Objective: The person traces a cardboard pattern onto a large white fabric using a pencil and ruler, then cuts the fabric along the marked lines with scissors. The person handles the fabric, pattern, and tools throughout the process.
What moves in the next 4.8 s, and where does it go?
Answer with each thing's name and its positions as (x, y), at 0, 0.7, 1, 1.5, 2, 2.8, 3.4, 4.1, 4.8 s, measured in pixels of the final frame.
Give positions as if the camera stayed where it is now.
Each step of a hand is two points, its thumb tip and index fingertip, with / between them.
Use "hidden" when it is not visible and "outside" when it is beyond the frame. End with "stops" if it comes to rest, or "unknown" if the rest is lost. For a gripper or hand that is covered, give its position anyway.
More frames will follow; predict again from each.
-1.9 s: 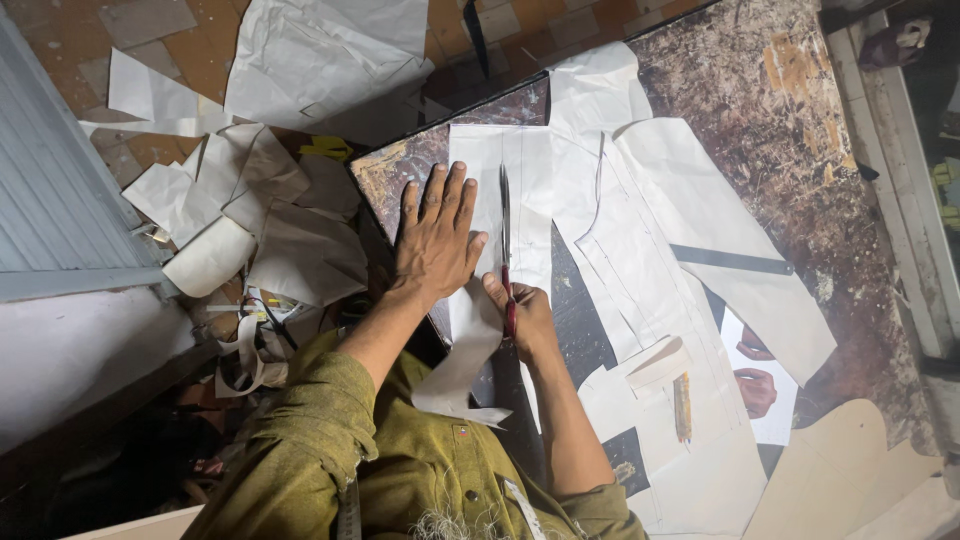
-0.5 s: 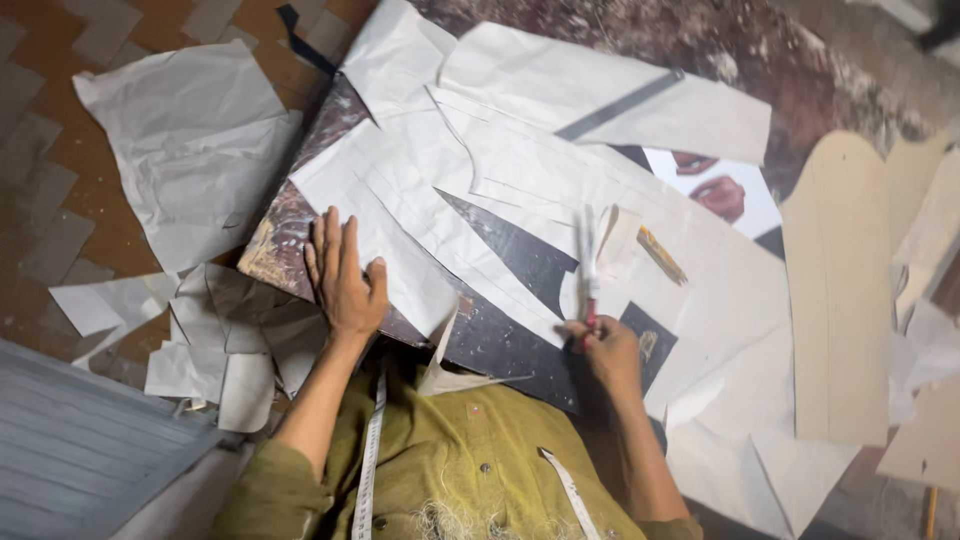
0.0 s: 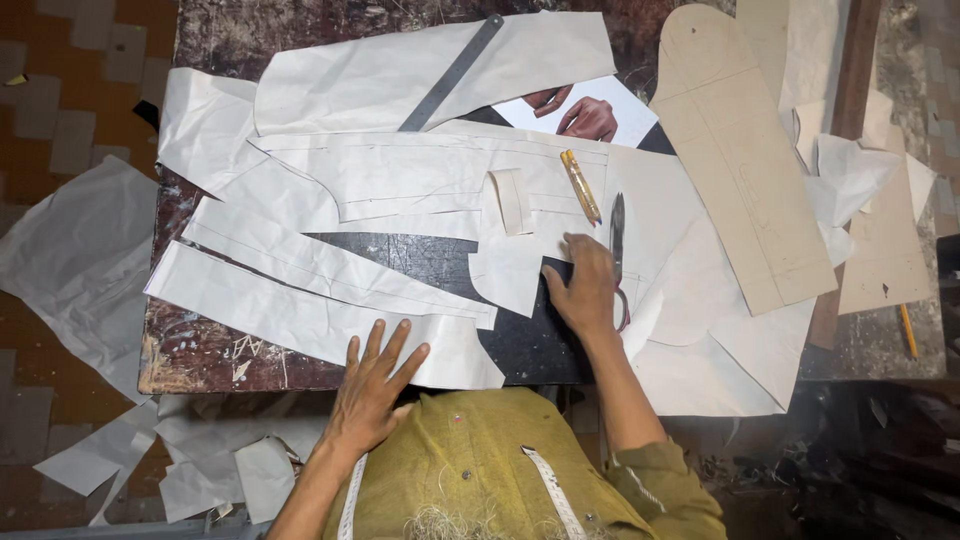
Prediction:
yellow pencil bundle: (581, 186) (581, 186) (581, 186) (581, 186) (581, 186) (581, 186) (518, 191) (506, 189) (626, 161)
long curved white cut piece: (322, 322) (434, 343) (440, 256) (395, 262) (336, 287) (329, 304) (319, 310) (316, 311) (297, 115)
white pattern piece with pencil lines: (427, 174) (427, 174) (465, 159) (453, 159) (433, 158) (423, 120) stops
left hand: (411, 408)/(430, 343) (423, 349)/(425, 331) (456, 285)/(467, 293) (387, 270)/(405, 278) (331, 298)/(354, 296) (330, 318)/(345, 308) (306, 326)/(324, 320) (308, 324)/(322, 318) (226, 41)/(203, 61)
right hand: (550, 270)/(567, 240) (541, 171)/(534, 164) (558, 156)/(551, 114) (455, 176)/(454, 162) (492, 196)/(476, 165) (540, 238)/(559, 221) (491, 191)/(497, 187) (481, 188)/(485, 179) (605, 146)/(607, 138)

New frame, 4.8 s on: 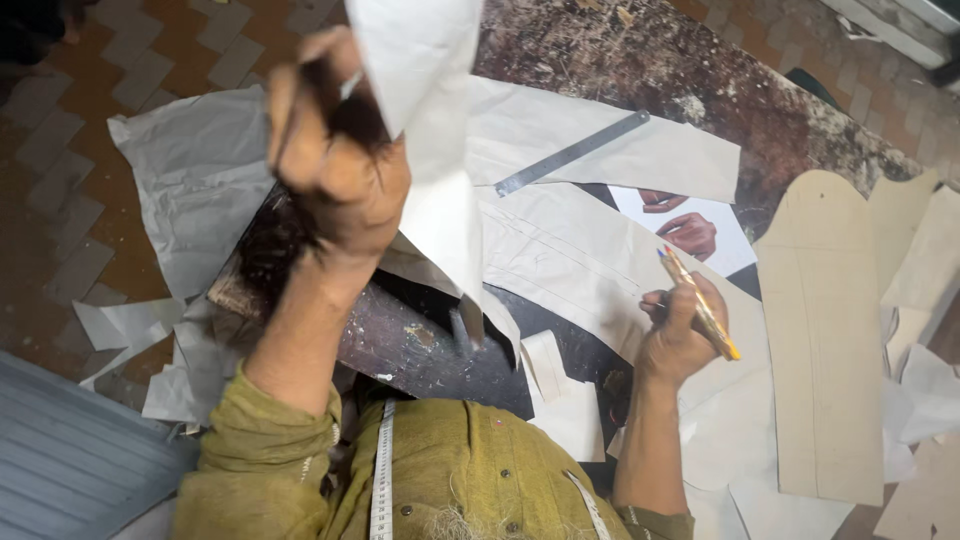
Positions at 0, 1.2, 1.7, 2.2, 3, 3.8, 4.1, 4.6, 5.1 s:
yellow pencil bundle: (699, 303) (586, 334) (585, 338) (705, 328) stops
long curved white cut piece: (435, 165) (481, 231) (478, 237) (474, 251) (645, 301) (473, 233) (453, 245) (476, 255) (469, 250)
left hand: (411, 91)/(384, 96) (525, 280)/(515, 237) (530, 339)/(554, 290) (545, 322)/(550, 316) (658, 293)/(665, 284) (424, 149)/(414, 138) (388, 153)/(379, 145) (372, 193)/(351, 186) (368, 195)/(343, 186)
right hand: (686, 285)/(690, 278) (584, 326)/(591, 319) (584, 326)/(590, 320) (650, 363)/(693, 357) (654, 330)/(721, 301) (565, 349)/(576, 324) (589, 345)/(569, 372) (598, 318)/(625, 302) (601, 310)/(628, 304)

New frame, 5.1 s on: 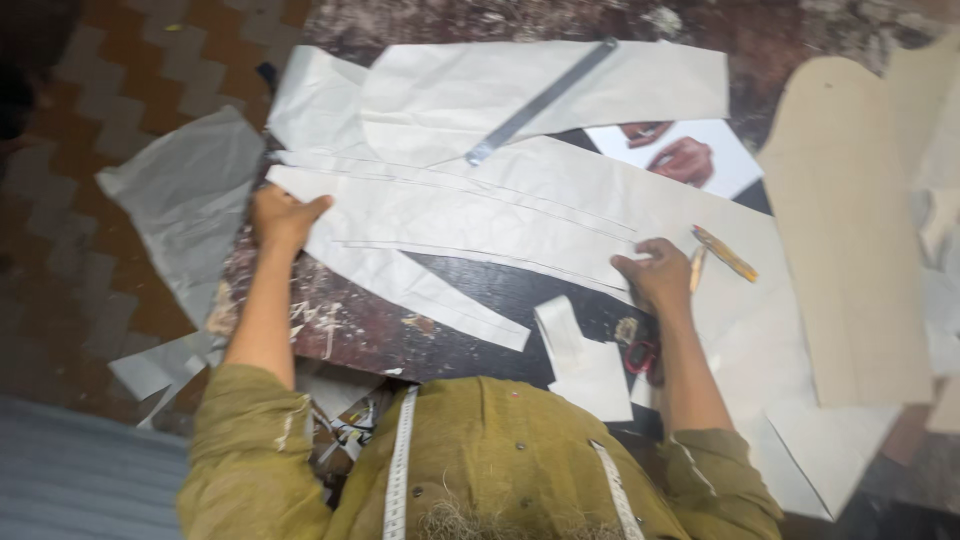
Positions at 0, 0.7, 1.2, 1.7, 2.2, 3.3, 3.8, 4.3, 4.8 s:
long curved white cut piece: (458, 225) (460, 223) (472, 223) (457, 215) (464, 215) (440, 272) (452, 273) (462, 283) (468, 285)
white pattern piece with pencil lines: (487, 192) (487, 192) (487, 192) (473, 197) (465, 207) (441, 262) (445, 263) (450, 266) (456, 267)
left hand: (343, 192)/(317, 188) (340, 179)/(316, 154) (328, 186)/(281, 169) (311, 194)/(326, 138) (311, 198)/(336, 158) (383, 277)/(362, 244) (399, 290)/(379, 249) (377, 264)/(352, 237) (379, 253)/(351, 239)
right hand: (607, 258)/(634, 246) (609, 268)/(636, 258) (605, 267)/(640, 236) (601, 265)/(610, 261) (618, 267)/(626, 260) (588, 299)/(605, 285) (597, 298)/(611, 300) (610, 316)/(626, 290) (614, 305)/(626, 287)

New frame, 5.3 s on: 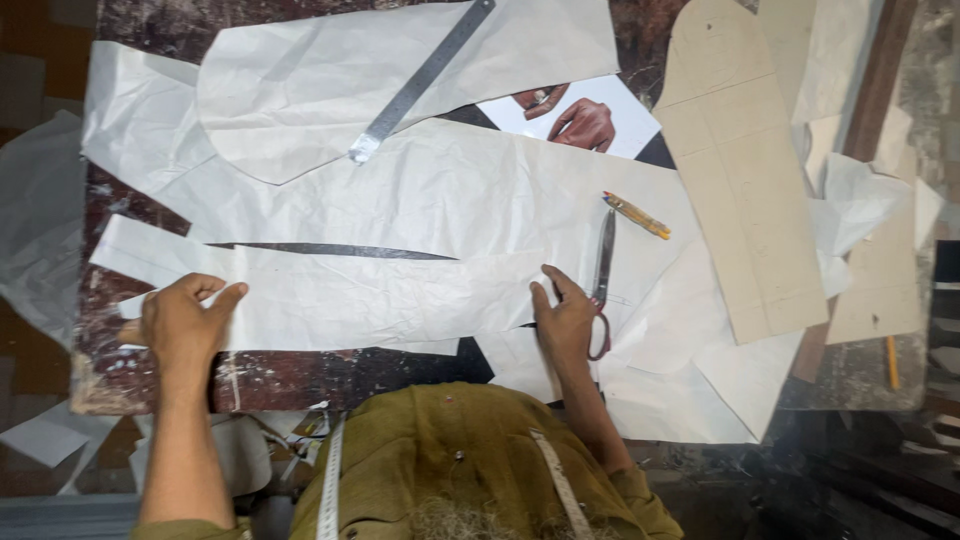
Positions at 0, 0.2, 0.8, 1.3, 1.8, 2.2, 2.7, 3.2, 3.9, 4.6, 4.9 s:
red-handled scissors: (602, 285) (602, 285) (602, 285) (602, 285) (602, 285) (602, 285) (602, 285) (573, 281) (410, 289) (420, 279) (423, 285)
yellow pencil bundle: (638, 214) (638, 214) (638, 214) (638, 214) (638, 214) (638, 214) (638, 214) (638, 214) (638, 214) (754, 459) (675, 494)
long curved white cut piece: (360, 300) (381, 298) (377, 297) (383, 293) (374, 282) (353, 118) (365, 24) (373, 58) stops
white pattern piece with pencil lines: (345, 282) (367, 286) (361, 284) (366, 283) (360, 268) (350, 104) (362, 35) (364, 78) stops
narrow white strip: (420, 348) (420, 348) (420, 348) (420, 348) (420, 348) (420, 348) (420, 348) (234, 302) (279, 334) (284, 363) (284, 363)
large white sheet: (495, 198) (495, 198) (495, 198) (495, 198) (495, 198) (495, 198) (495, 198) (495, 198) (495, 198) (516, 219) (523, 230)
left hand: (251, 280)/(225, 279) (240, 278)/(209, 286) (227, 288)/(197, 293) (220, 298)/(188, 268) (190, 290)/(169, 261) (161, 91)/(128, 53) outside (353, 348)/(351, 307) (367, 387)/(349, 362) (395, 327)/(389, 285) (416, 289)/(417, 268)
right hand: (535, 287)/(549, 268) (523, 286)/(537, 267) (519, 286)/(535, 268) (522, 285)/(523, 246) (517, 268)/(523, 265) (488, 67)/(507, 51) outside (568, 276)/(588, 268) (449, 287)/(429, 252) (744, 423)/(784, 459) (680, 467)/(689, 472)

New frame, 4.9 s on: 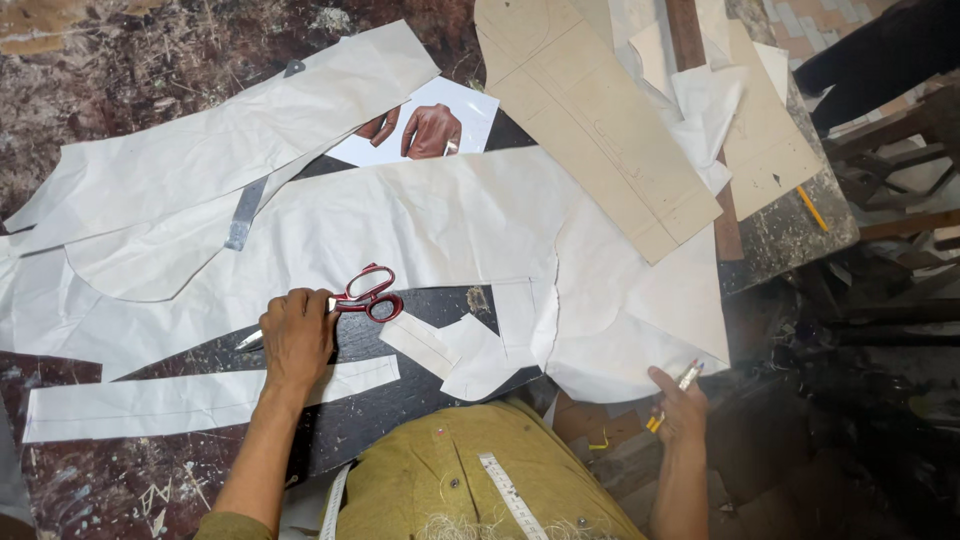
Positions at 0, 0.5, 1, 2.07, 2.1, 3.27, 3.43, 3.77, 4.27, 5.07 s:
red-handled scissors: (338, 305) (329, 308) (288, 380) (226, 335) (225, 334) (310, 353) (310, 353) (310, 353) (310, 353) (348, 349)
yellow pencil bundle: (675, 396) (600, 428) (471, 346) (671, 291) (676, 291) hidden hidden (615, 243) (512, 210) (607, 128)
cardboard sleeve pattern: (588, 117) (588, 117) (588, 117) (588, 117) (588, 117) (505, 206) (494, 218) (430, 230) (293, 236) (331, 215)
large white sheet: (427, 225) (437, 243) (425, 242) (432, 249) (431, 248) (255, 264) (234, 286) (492, 303) (428, 292) (458, 276)
left hand: (337, 312)/(328, 292) (335, 321)/(314, 306) (305, 395)/(280, 379) (221, 352)/(211, 303) (217, 353)/(207, 303) (182, 312)/(141, 316) (59, 295)/(2, 333) (62, 287)/(19, 319) (44, 315)/outside (343, 350)/(336, 327)
right hand: (650, 365)/(663, 366) (641, 391)/(613, 379) (470, 366)/(461, 310) (646, 263)/(650, 255) (655, 262)/(658, 255) unknown

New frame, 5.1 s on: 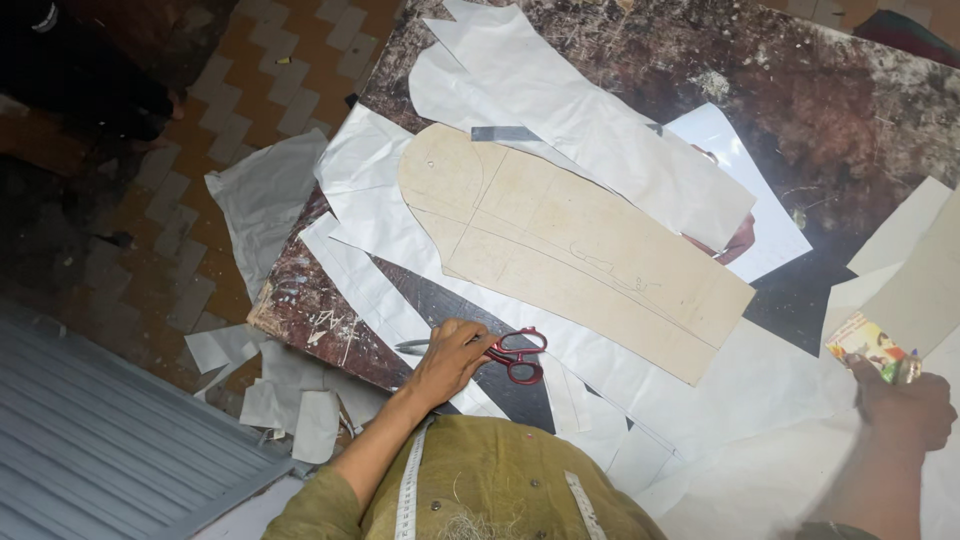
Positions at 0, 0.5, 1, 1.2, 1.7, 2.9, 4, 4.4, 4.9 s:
yellow pencil bundle: (907, 369) (775, 384) (690, 366) (716, 406) (708, 404) (443, 255) (394, 242) (469, 264) (418, 246)
cardboard sleeve pattern: (570, 252) (553, 243) (535, 236) (528, 232) (532, 236) (522, 216) stops
large white sheet: (615, 368) (615, 380) (591, 364) stops
left hand: (489, 358)/(499, 338) (438, 259)/(431, 220) (434, 238)/(426, 198) (434, 243)/(428, 202) (529, 310)/(534, 278) (464, 314)/(462, 248) (459, 296)/(461, 247) (420, 225)/(438, 223) (418, 204)/(451, 192)
right hand: (843, 349)/(897, 385) (747, 366)/(788, 358) (658, 359)/(694, 350) (745, 370)/(735, 369) (708, 383)/(734, 376) (424, 262)/(439, 242) (385, 242)/(395, 233) (449, 260)/(463, 252) (407, 252)/(411, 237)

